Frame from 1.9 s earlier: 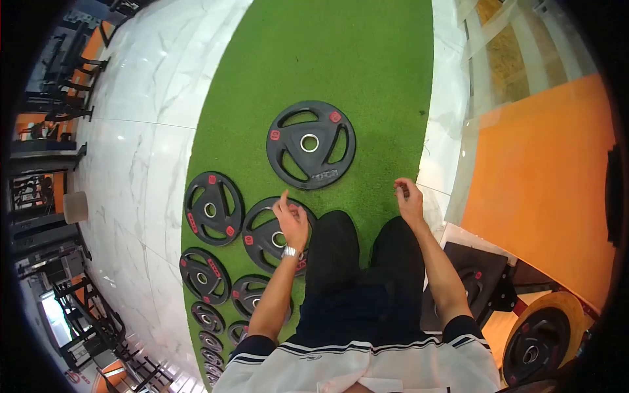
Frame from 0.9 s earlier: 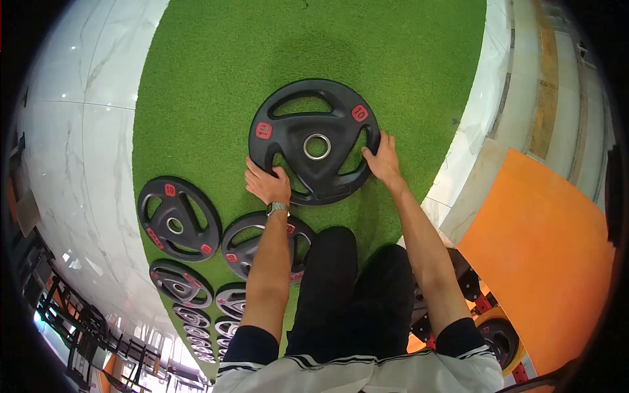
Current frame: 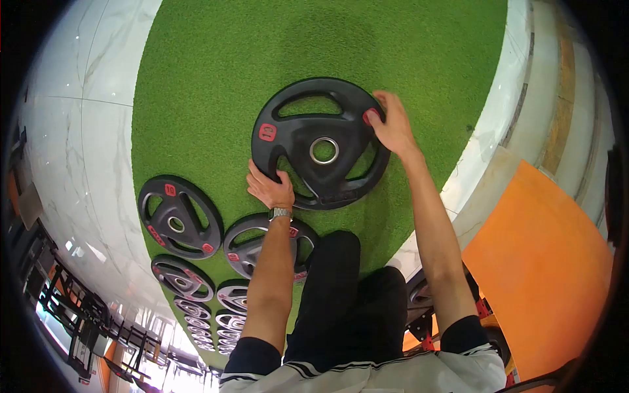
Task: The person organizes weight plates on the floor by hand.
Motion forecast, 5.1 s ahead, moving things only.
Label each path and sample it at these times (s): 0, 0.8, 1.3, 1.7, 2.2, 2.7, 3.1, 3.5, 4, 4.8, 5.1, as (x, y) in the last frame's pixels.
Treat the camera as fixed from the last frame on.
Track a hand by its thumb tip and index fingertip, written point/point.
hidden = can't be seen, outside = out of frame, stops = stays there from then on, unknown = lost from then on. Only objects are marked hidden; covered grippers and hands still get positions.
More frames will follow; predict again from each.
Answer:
black 10 kg weight plate: (322, 147) (328, 173) (362, 224) (413, 262) (428, 305) (419, 316) (427, 316) (434, 324) (421, 315) (419, 334) (421, 338)
left hand: (278, 171)/(249, 158) (278, 176)/(249, 166) (294, 214)/(284, 189) (355, 254)/(362, 248) (407, 305)/(424, 305) (406, 317)/(414, 318) (424, 315)/(435, 315) (429, 319)/(441, 318) (413, 305)/(421, 301) (412, 335)/(418, 336) (423, 338)/(429, 341)
right hand: (371, 116)/(378, 94) (333, 119)/(330, 102) (403, 235)/(411, 223) (441, 270)/(460, 262) (418, 313)/(432, 308) (401, 325)/(417, 322) (416, 319)/(427, 317) (427, 329)/(439, 328) (421, 321)/(429, 322) (404, 340)/(412, 342) (407, 338)/(416, 340)

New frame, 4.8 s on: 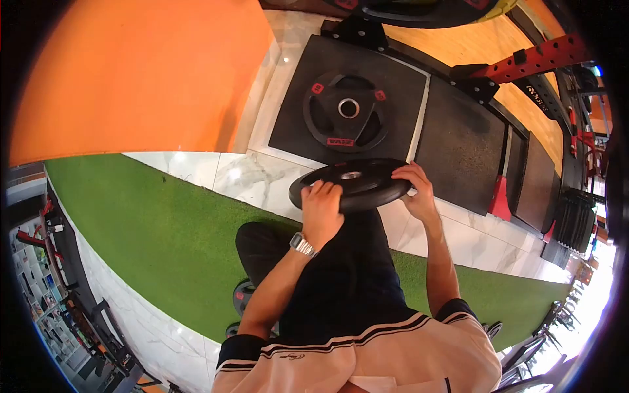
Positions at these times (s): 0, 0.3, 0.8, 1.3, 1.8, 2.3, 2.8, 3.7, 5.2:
black 10 kg weight plate: (352, 183) (372, 168) (364, 145) (358, 126) (352, 125) (344, 125) stops
left hand: (335, 208)/(340, 194) (359, 173)/(364, 159) (338, 151)/(336, 122) (331, 120)/(320, 90) (312, 136)/(291, 116) (310, 144)/(290, 134) (309, 144)/(295, 138) (312, 140)/(297, 136) (316, 130)/(290, 133)
right hand: (394, 193)/(396, 177) (402, 177)/(409, 157) (395, 144)/(405, 124) (384, 115)/(394, 92) (379, 107)/(389, 85) (364, 97)/(369, 75) (360, 91)/(367, 71) (377, 144)/(398, 138) (368, 143)/(385, 142)

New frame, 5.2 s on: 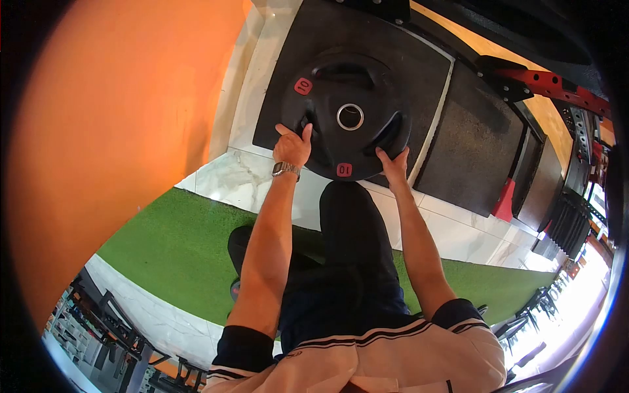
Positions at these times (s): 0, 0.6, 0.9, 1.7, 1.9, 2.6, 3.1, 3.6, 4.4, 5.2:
black 10 kg weight plate: (350, 117) (349, 119) (350, 119) (355, 104) (355, 105) (356, 100) (356, 101) (354, 101) (359, 99) (357, 97)
left hand: (311, 127)/(278, 129) (308, 113)/(283, 88) (309, 112)/(283, 90) (320, 120)/(285, 108) (319, 120)/(283, 107) (312, 111)/(288, 92) (314, 114)/(286, 97) stops
right hand: (376, 147)/(396, 142) (383, 137)/(412, 129) (383, 137)/(411, 129) (392, 105)/(414, 86) (391, 103)/(415, 87) (392, 108)/(415, 91) (392, 106)/(416, 90) (395, 111)/(417, 104) stops

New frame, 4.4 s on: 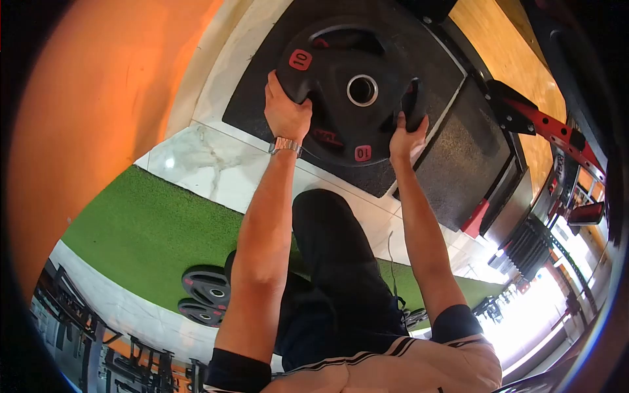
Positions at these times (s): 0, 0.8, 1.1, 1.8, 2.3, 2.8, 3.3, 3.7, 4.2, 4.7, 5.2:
black 10 kg weight plate: (361, 90) (358, 87) (356, 85) (367, 75) (357, 89) stops
black 10 kg weight plate: (211, 288) (211, 288) (211, 288) (211, 288) (211, 288) (211, 288) (211, 288) (227, 261) (233, 253) (235, 269) (241, 267)
left hand: (304, 96)/(274, 69) (307, 96)/(276, 70) (306, 108)/(271, 89) (228, 197)/(221, 190) (191, 264)/(187, 260) (201, 290)/(199, 289) (217, 299)/(213, 302) (224, 293)/(216, 295) stops
right hand: (400, 113)/(423, 113) (400, 113)/(423, 113) (399, 113)/(424, 113) (400, 105)/(427, 102) (228, 226)/(208, 214) (194, 286)/(178, 286) (196, 303)/(188, 307) (201, 294)/(191, 295) (198, 283)/(185, 285) (191, 277)/(180, 277) (195, 274)/(181, 276)

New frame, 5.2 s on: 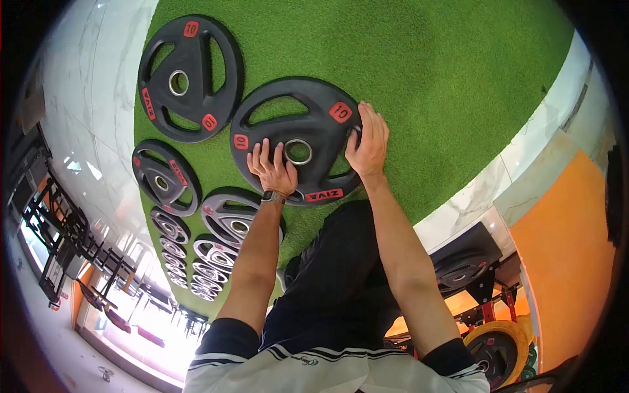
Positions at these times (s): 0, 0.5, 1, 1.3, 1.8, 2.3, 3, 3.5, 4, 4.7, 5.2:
black 10 kg weight plate: (298, 149) (298, 148) (301, 152) (296, 143) (296, 149) (301, 166) (387, 252) (409, 277) (400, 285) (419, 266) (426, 284)
left hand: (288, 162)/(279, 142) (289, 161)/(280, 141) (260, 143)/(240, 137) (247, 124)/(225, 134) (247, 133)/(228, 143) (237, 163)/(221, 174) (382, 262)/(358, 269) (406, 296)/(401, 300) (400, 302)/(404, 308) (397, 272)/(404, 271) (422, 302)/(433, 304)
right hand: (357, 132)/(362, 105) (358, 133)/(368, 111) (359, 147)/(377, 134) (359, 146)/(377, 134) (360, 147)/(379, 135) (363, 148)/(384, 137) (446, 223)/(464, 201) (434, 287)/(428, 270) (437, 297)/(426, 282) (437, 319)/(452, 294) (415, 297)/(431, 290)

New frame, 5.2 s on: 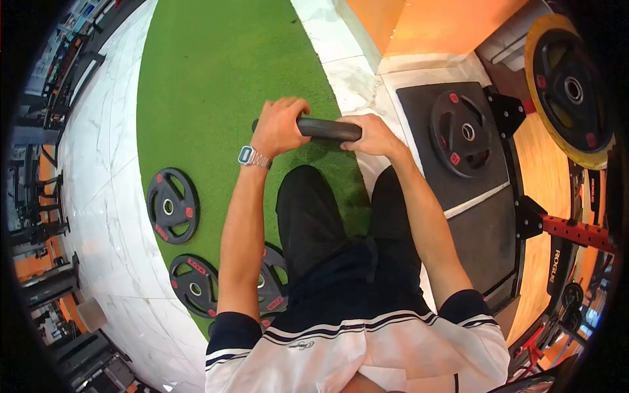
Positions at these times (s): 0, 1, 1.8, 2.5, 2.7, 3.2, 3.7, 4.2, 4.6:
black 10 kg weight plate: (313, 128) (371, 126) (401, 136) (412, 139) (419, 140) (414, 135) (410, 130) (426, 139) (448, 163)
left hand: (311, 130)/(308, 116) (368, 119)/(365, 108) (396, 141)/(384, 121) (415, 146)/(404, 126) (420, 145)/(409, 127) (396, 133)/(408, 115) (385, 129)/(382, 117) (401, 136)/(398, 123) (444, 161)/(444, 151)
right hand: (346, 148)/(337, 126) (394, 147)/(397, 130) (422, 149)/(427, 133) (438, 153)/(442, 136) (431, 150)/(432, 124) (424, 141)/(430, 124) (426, 142)/(434, 125) (438, 155)/(447, 137) (459, 185)/(467, 166)

